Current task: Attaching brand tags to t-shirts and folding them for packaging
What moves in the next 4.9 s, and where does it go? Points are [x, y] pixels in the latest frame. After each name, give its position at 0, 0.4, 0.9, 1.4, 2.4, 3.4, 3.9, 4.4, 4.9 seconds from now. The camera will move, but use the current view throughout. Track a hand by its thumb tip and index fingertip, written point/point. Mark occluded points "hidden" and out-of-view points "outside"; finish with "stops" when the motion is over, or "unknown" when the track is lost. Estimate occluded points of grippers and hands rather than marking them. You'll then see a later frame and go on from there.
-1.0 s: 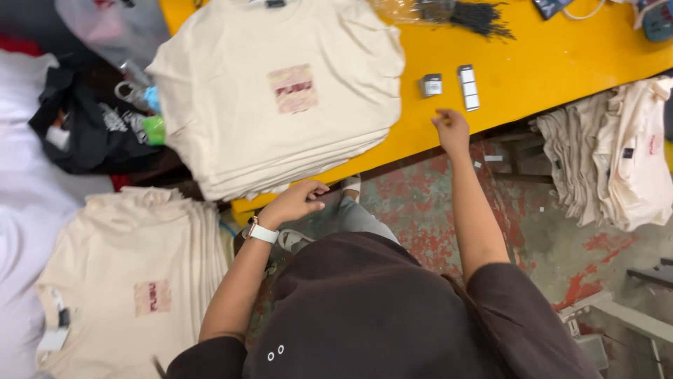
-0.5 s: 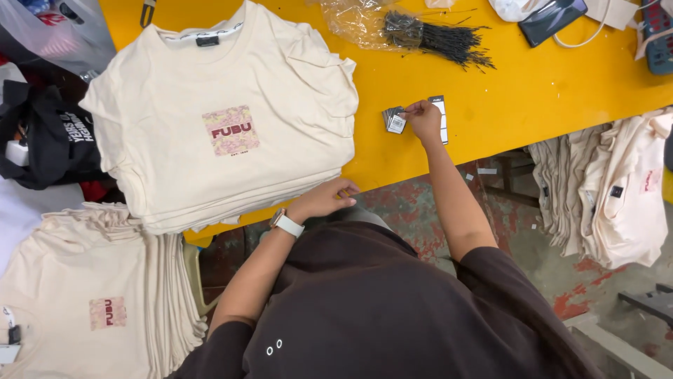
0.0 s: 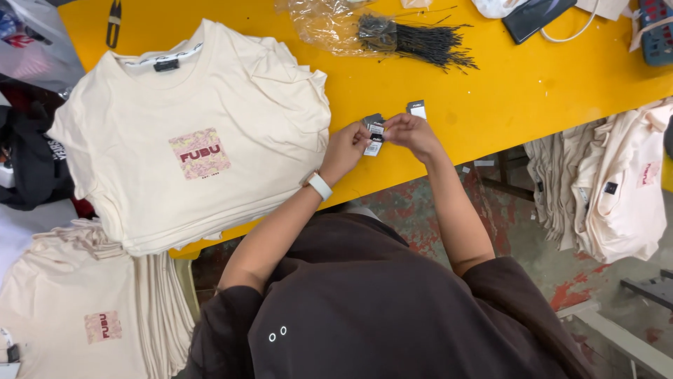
small barcode tag: [373, 142] [371, 145] [374, 109] [320, 137] [177, 171] [194, 128] [201, 111] stops
long black-and-white hang tag: [417, 112] [421, 129] [367, 124] [321, 154] [195, 185] [145, 159] [200, 133] stops
thin black tag string: hidden hidden [439, 42] [383, 63] [190, 137] [195, 179] [169, 54] [174, 65] [173, 65]
left hand: [371, 145]/[367, 129] [367, 138]/[368, 130] [369, 95]/[365, 82] [316, 125]/[316, 117] [154, 176]/[143, 167] [156, 161]/[162, 161] [162, 91]/[154, 78] [175, 71]/[169, 64] [152, 92]/[166, 87]
right hand: [385, 131]/[389, 121] [422, 112]/[425, 101] [432, 46]/[430, 37] [462, 2]/outside [192, 137]/[188, 136] [190, 143]/[183, 140] [196, 50]/[193, 44] [177, 63]/[163, 51] [177, 60]/[156, 43]

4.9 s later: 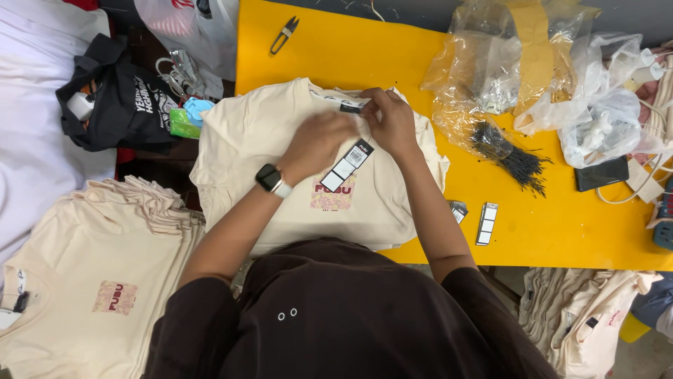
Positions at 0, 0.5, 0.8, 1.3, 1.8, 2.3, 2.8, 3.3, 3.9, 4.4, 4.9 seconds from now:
small barcode tag: [359, 154] [378, 149] [371, 144] [373, 144] [372, 144] hidden hidden hidden hidden [348, 139] [342, 139]
long black-and-white hang tag: [344, 168] [360, 157] [356, 156] [357, 158] [356, 157] [353, 159] [349, 161] [346, 163] [350, 160] stops
thin black tag string: [362, 118] [366, 118] hidden hidden hidden hidden hidden hidden hidden [337, 107] [337, 108]
left hand: [342, 136]/[356, 138] [385, 170]/[395, 170] [395, 161]/[393, 166] [394, 163]/[396, 164] [393, 160]/[395, 161] [383, 150]/[383, 150] [390, 158]/[392, 155] [391, 161]/[394, 158] [389, 159]/[391, 157] [343, 121]/[341, 118] [329, 114]/[331, 115]
right hand: [365, 114]/[362, 97] [369, 122]/[366, 105] [361, 118]/[361, 98] [352, 113]/[349, 97] [338, 98]/[338, 95] [349, 96]/[343, 94] [375, 105]/[369, 103] [383, 108]/[379, 105] [350, 115]/[353, 95] [338, 102]/[335, 98] [344, 105]/[341, 97]

